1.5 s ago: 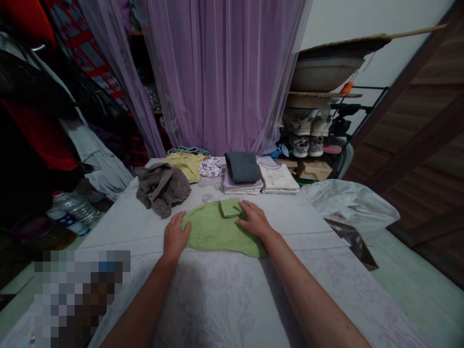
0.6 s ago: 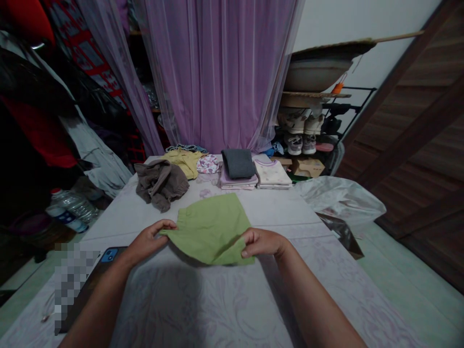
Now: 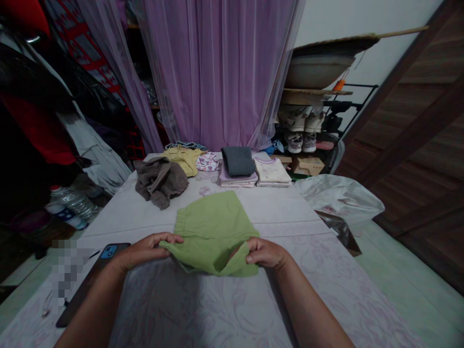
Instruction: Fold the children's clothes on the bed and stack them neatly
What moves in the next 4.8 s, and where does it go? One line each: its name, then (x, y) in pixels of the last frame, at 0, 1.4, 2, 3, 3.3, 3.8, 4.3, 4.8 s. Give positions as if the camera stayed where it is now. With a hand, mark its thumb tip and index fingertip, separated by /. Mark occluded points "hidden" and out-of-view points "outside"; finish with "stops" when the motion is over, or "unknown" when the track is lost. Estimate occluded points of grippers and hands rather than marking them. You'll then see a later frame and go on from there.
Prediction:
light green children's shorts: (213, 233) (214, 215) (215, 213) (210, 207) stops
left hand: (173, 254)/(172, 251) (183, 211)/(182, 203) (218, 238)/(219, 226) (202, 232)/(201, 233) (202, 229)/(200, 232) (202, 224)/(205, 223) (223, 237)/(223, 219) (224, 237)/(225, 221)
right hand: (248, 264)/(235, 263) (240, 202)/(238, 194) (251, 245)/(242, 230) (234, 200)/(233, 202) (234, 197)/(234, 194) (238, 203)/(240, 196) (226, 220)/(223, 208) (235, 213)/(234, 200)

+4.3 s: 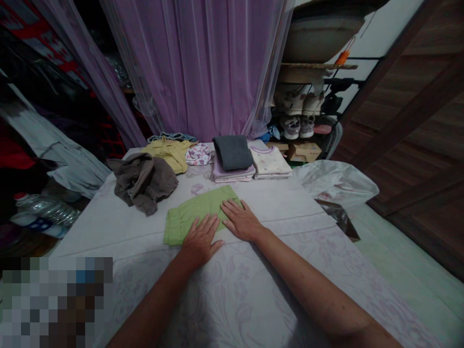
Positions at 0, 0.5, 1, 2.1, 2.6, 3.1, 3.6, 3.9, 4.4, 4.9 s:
light green children's shorts: (202, 211) (202, 211) (202, 211) (202, 211) (202, 211) (202, 211) (202, 211) (202, 211) (205, 217) (209, 218)
left hand: (221, 241)/(220, 221) (222, 241)/(222, 222) (222, 221)/(222, 216) (234, 212)/(237, 204) (229, 205)/(233, 199) (225, 205)/(227, 196) (194, 227)/(195, 214) (167, 223)/(162, 219) (178, 224)/(167, 231) (178, 216)/(172, 221)
right hand: (223, 222)/(219, 207) (232, 213)/(230, 199) (232, 232)/(230, 216) (231, 231)/(232, 214) (235, 230)/(237, 214) (232, 233)/(234, 217) (232, 233)/(234, 217) (221, 237)/(220, 220) (209, 242)/(208, 226) (209, 242)/(208, 226)

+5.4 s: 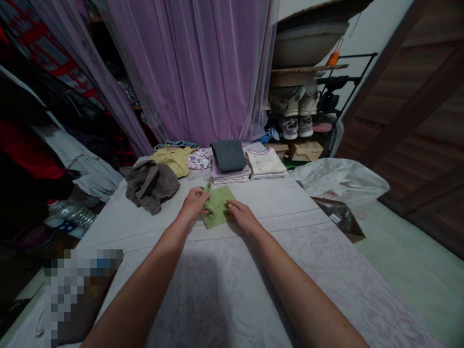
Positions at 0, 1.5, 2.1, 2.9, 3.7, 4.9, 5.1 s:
light green children's shorts: (218, 205) (222, 199) (250, 199) (287, 193) (288, 191) (286, 197) (286, 197)
left hand: (210, 194)/(205, 193) (227, 211)/(220, 197) (212, 202)/(211, 194) (214, 204)/(215, 200) (216, 207)/(219, 204) (215, 216)/(217, 209) (215, 215)/(217, 209)
right hand: (228, 205)/(223, 201) (229, 202)/(237, 207) (261, 193)/(267, 195) (273, 197)/(271, 189) (267, 198)/(268, 189) (257, 196)/(258, 187) (257, 196)/(257, 188)

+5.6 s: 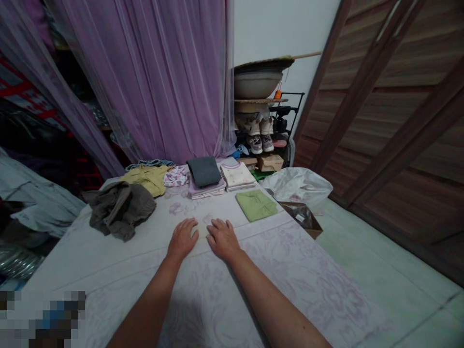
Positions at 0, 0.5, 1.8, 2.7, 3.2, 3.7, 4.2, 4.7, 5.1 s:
gray-brown children's trousers: (122, 208) (122, 208) (120, 212) (167, 231) (175, 230) (175, 236) (179, 236) (177, 244) (184, 253)
left hand: (196, 231)/(198, 224) (198, 238)/(198, 226) (160, 219)/(161, 208) (162, 251)/(165, 233) (165, 240)/(173, 231) (167, 230)/(167, 227) (148, 231)/(153, 228) (142, 244)/(133, 261) (153, 235)/(158, 218)
right hand: (208, 237)/(206, 231) (214, 237)/(209, 234) (216, 236)/(211, 232) (220, 238)/(217, 237) (228, 251)/(224, 229) (229, 233)/(232, 240) (233, 235)/(234, 237) (237, 222)/(235, 222) (223, 218)/(227, 219)

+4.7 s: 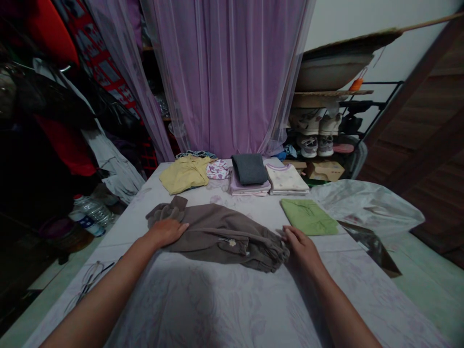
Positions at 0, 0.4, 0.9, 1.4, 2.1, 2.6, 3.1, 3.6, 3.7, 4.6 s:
light green children's shorts: (308, 217) (308, 217) (308, 217) (308, 217) (307, 211) (320, 210) (312, 162) (251, 158) (249, 159) (297, 150)
gray-brown children's trousers: (219, 235) (224, 245) (226, 227) (222, 225) stops
left hand: (187, 225)/(178, 237) (195, 219)/(199, 204) (189, 201)/(189, 193) (207, 221)/(209, 215) (204, 221)/(206, 215) stops
right hand: (284, 229)/(278, 228) (266, 220)/(269, 222) (271, 201)/(270, 195) (322, 230)/(318, 223) (302, 228)/(299, 223) (346, 206)/(336, 205) (335, 156)/(323, 155) (242, 166)/(243, 161) (239, 167)/(245, 158) (298, 140)/(297, 137)

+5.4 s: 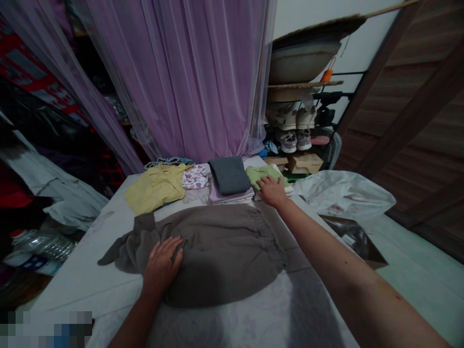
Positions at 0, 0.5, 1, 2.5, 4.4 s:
gray-brown children's trousers: (204, 253) (204, 253) (204, 253) (223, 253) (209, 263)
left hand: (180, 249)/(183, 240) (181, 249)/(182, 240) (180, 249)/(182, 240) (172, 264)/(173, 260) (125, 216)/(121, 214)
right hand: (257, 189)/(256, 184) (277, 175)/(283, 180) (280, 175)/(286, 177) (285, 213)/(288, 203) (292, 243)/(298, 230)

